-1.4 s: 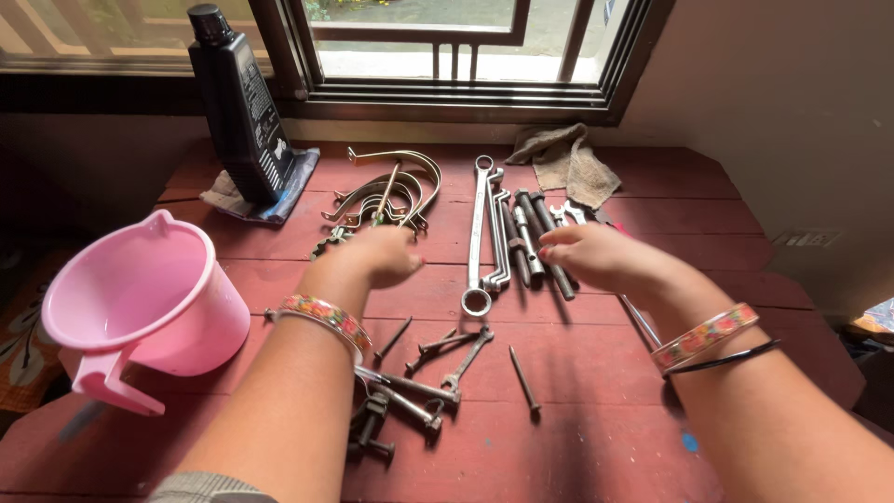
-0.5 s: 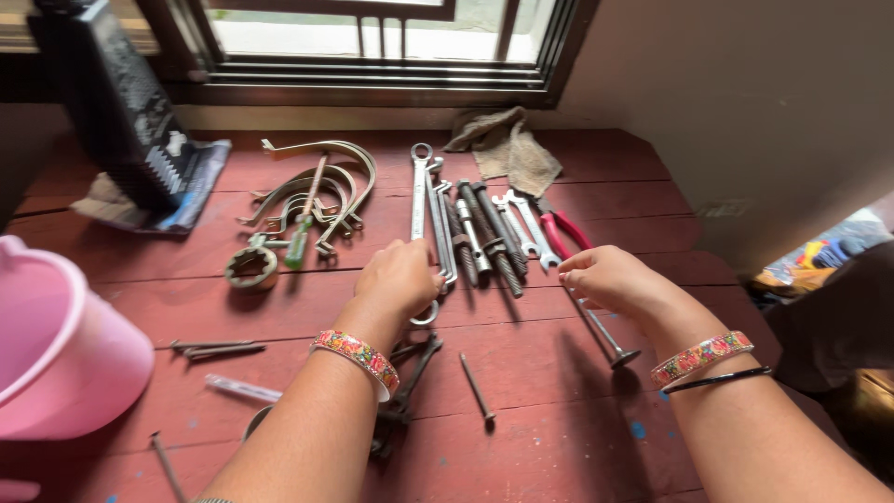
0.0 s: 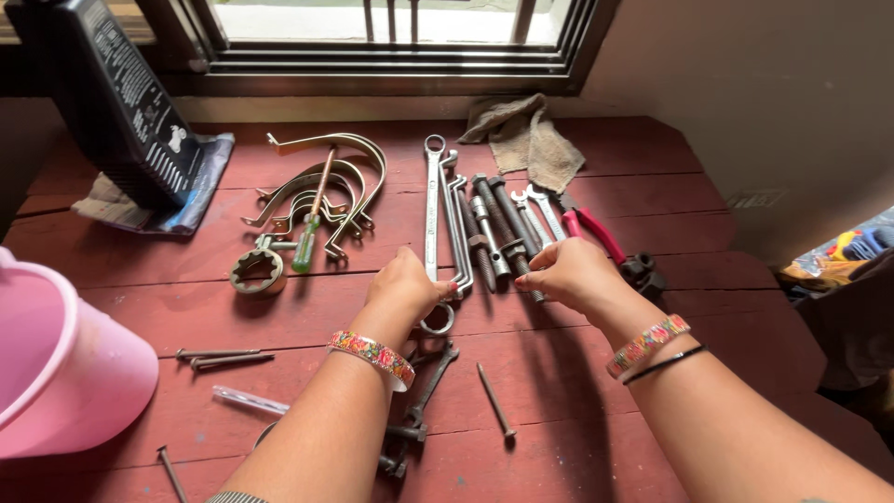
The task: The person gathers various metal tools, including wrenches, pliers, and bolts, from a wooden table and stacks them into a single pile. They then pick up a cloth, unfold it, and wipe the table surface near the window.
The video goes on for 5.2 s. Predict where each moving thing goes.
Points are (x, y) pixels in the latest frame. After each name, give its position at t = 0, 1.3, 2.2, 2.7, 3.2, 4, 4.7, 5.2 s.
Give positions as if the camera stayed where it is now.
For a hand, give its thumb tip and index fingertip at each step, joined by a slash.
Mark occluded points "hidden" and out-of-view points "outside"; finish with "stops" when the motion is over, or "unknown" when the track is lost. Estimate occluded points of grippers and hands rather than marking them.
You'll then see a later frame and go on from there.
silver tubular socket wrench: (490, 238) (490, 238) (490, 238) (490, 238) (490, 238) (521, 362) (567, 419) (567, 419)
long threaded bolt with flanged nut: (506, 238) (572, 456) (600, 460) stops
long black hex bolt: (515, 224) (584, 360) (605, 360) (625, 465) (641, 479) stops
left hand: (455, 288)/(409, 268) (503, 357)/(472, 333) (481, 295)/(459, 296) (534, 305)/(506, 302) (466, 314)/(442, 316) (477, 307)/(445, 291) (441, 309)/(418, 298) (461, 323)/(438, 289)
right hand: (523, 285)/(536, 273) (585, 451)/(602, 432) (557, 315)/(547, 295) (602, 390)/(606, 374) (548, 342)/(566, 295) (512, 334)/(527, 297) (520, 309)/(534, 274) (480, 272)/(478, 259)

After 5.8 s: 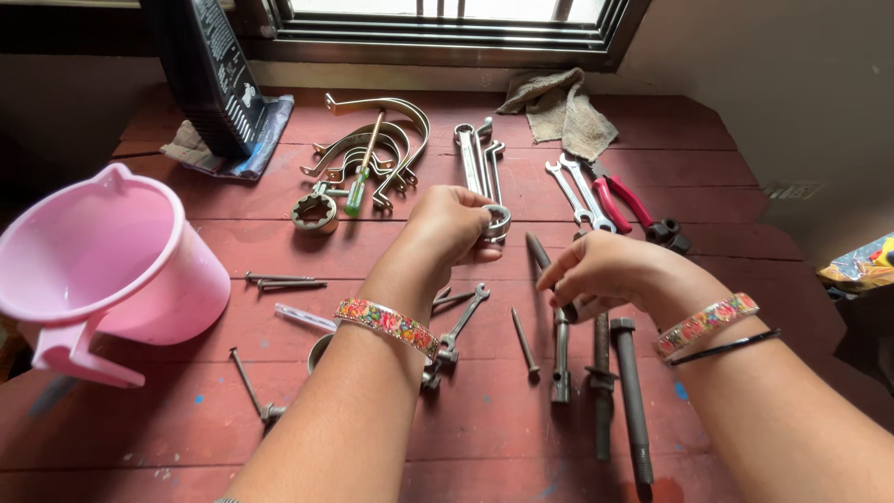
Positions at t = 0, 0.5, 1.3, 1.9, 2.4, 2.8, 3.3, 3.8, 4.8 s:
large silver ring wrench: (475, 175) (481, 215) (590, 242) (588, 326) (630, 354) (637, 414) (639, 413) (545, 429) (545, 429)
bunch of offset ring wrenches: (492, 168) (492, 168) (492, 168) (492, 168) (492, 168) (492, 168) (492, 168) (492, 168) (521, 323)
pointed bolt with nut: (550, 275) (561, 360) (568, 385) stops
left hand: (494, 218)/(501, 213) (511, 237)/(518, 237) (582, 277)/(600, 264) (565, 321)/(557, 314) (540, 285)/(531, 283) (517, 268)/(505, 266) (474, 252)/(464, 254) (460, 242)/(450, 248) (483, 246)/(472, 249)
right hand: (556, 304)/(541, 292) (543, 387)/(547, 379) (592, 200)/(559, 234) (578, 293)/(569, 303) (626, 344)/(617, 350) (616, 365)/(625, 374) (619, 362)/(641, 380) (479, 248)/(481, 218) (503, 299)/(524, 280)

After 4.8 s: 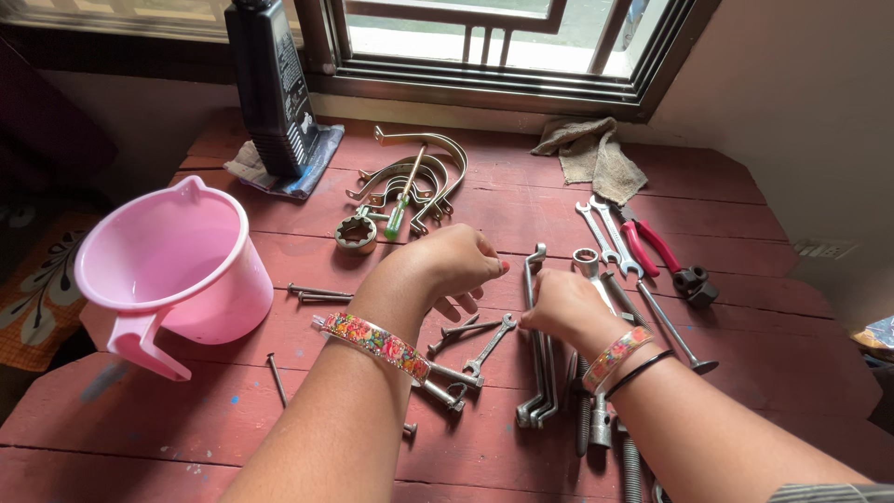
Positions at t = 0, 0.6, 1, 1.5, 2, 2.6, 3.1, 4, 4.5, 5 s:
bunch of offset ring wrenches: (539, 342) (554, 393) (547, 382) stops
metal engine valve: (673, 330) (673, 330) (673, 330) (673, 330) (673, 330) (673, 330) (673, 330) (637, 294) (633, 309) (565, 376)
tiny open-end wrench: (490, 345) (490, 345) (485, 351) (465, 337) (444, 320) (493, 358) (530, 386) (522, 373) stops
left hand: (506, 268)/(495, 271) (472, 268)/(458, 269) (460, 277)/(449, 275) (449, 280)/(441, 279) (451, 276)/(445, 277) (434, 266)/(429, 268) (482, 281)/(474, 284) (544, 265)/(538, 274) (561, 270)/(552, 278) (550, 262)/(544, 266)
right hand: (521, 322)/(542, 305) (539, 362)/(560, 358) (506, 331)/(513, 326) (431, 347)/(427, 314) (458, 372)/(451, 368) (453, 343)/(412, 320) (502, 355)/(494, 343) (649, 319)/(656, 315) (620, 281)/(628, 289) (562, 336)/(566, 340)

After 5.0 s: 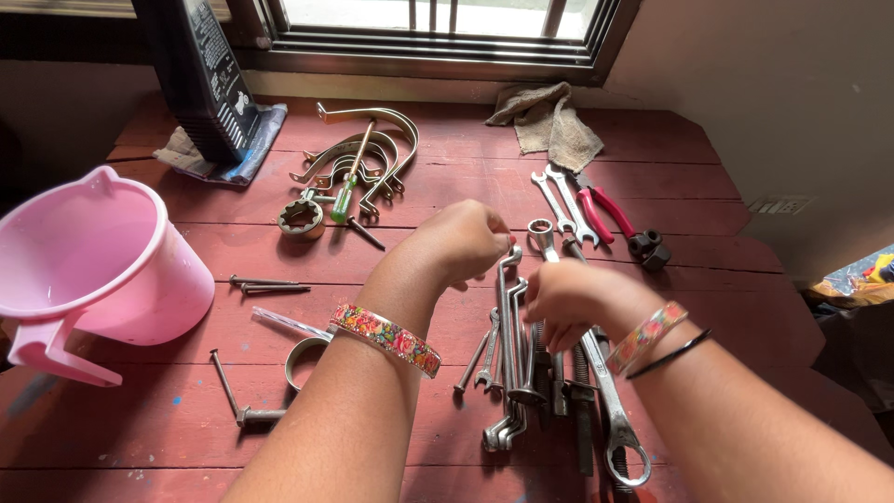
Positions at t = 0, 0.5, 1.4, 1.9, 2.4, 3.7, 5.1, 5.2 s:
short dark bolt: (574, 251) (572, 258) (569, 269) (537, 311) (510, 347) stops
medium open-end wrench: (553, 201) (553, 201) (553, 201) (553, 201) (553, 201) (547, 188) (490, 308) (492, 310)
left hand: (508, 241)/(505, 245) (506, 149)/(505, 138) (564, 258)/(571, 260) (514, 329)/(512, 327) (387, 235)/(369, 205) (552, 234)/(551, 213) (505, 265)/(508, 255) (512, 277)/(517, 266)
right hand: (527, 316)/(532, 319) (540, 241)/(557, 243) (539, 232)/(540, 230) (540, 259)/(547, 262) (526, 231)/(527, 237) (557, 224)/(569, 218) (535, 253)/(536, 258) (551, 239)/(556, 237)

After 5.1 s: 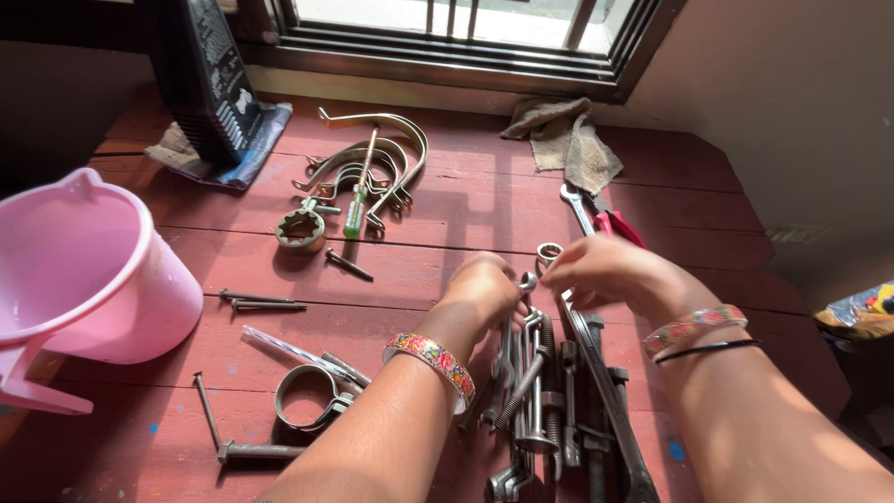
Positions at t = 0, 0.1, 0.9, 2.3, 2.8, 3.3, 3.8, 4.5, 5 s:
red-handled pliers: (613, 225) (613, 225) (604, 224) (510, 374) (535, 425) (523, 419) (528, 413) (514, 398) (514, 398)
medium steel hex nut: hidden hidden hidden hidden hidden (641, 299) (614, 318) (566, 352) (558, 379)
left hand: (513, 291)/(517, 278) (521, 303)/(526, 290) (527, 285)/(527, 279) (542, 330)/(496, 325) (565, 391)/(518, 363) (558, 391)/(514, 361) (555, 383)/(520, 363) (515, 349)/(482, 333) (499, 316)/(475, 298)
right hand: (547, 280)/(548, 284) (564, 264)/(569, 260) (606, 249)/(609, 262) (545, 335)/(539, 327) (633, 292)/(655, 269) (654, 293)/(662, 267) (637, 292)/(645, 294) (570, 349)/(569, 335) (588, 267)/(603, 265)

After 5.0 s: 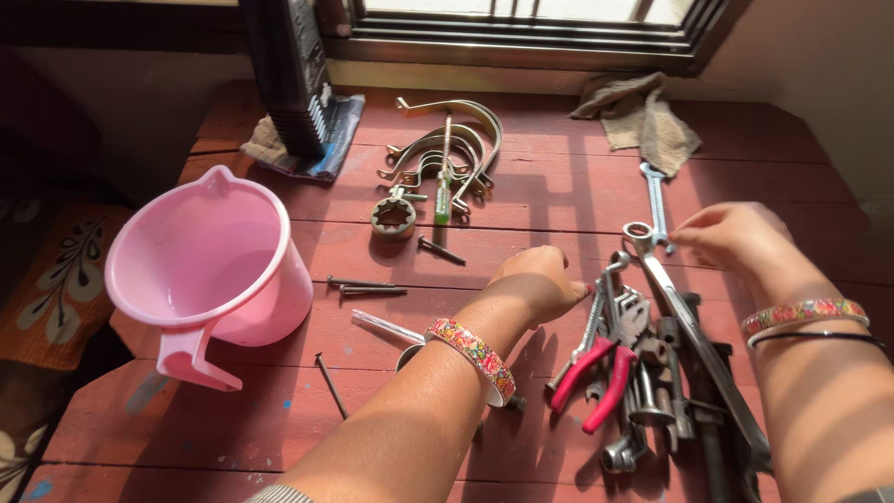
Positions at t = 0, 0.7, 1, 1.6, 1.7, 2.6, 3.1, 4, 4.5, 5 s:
larger open-end wrench: (657, 205) (657, 199) (660, 213) (673, 364) (673, 373) (660, 368) stops
large dark hex nut: hidden hidden hidden hidden hidden (742, 289) (679, 378) (666, 386) stops
small dark round nut: (763, 244) (763, 244) (763, 244) (763, 244) (763, 244) (763, 244) (763, 244) (715, 227) (673, 333) (680, 365)
left hand: (587, 290)/(557, 275) (577, 266)/(546, 243) (603, 266)/(569, 249) (622, 276)/(589, 252) (630, 279)/(596, 257) (627, 264)/(599, 248) (647, 298)/(619, 281) (661, 256)/(640, 247) (640, 264)/(621, 262) (644, 276)/(618, 273)
right hand: (665, 241)/(678, 238) (662, 226)/(678, 230) (654, 236)/(686, 241) (657, 363)/(675, 369) (652, 371)/(674, 378) (720, 294)/(727, 277) (654, 381)/(665, 363) (697, 239)/(712, 218) (653, 326)/(654, 320) (666, 353)/(673, 351)

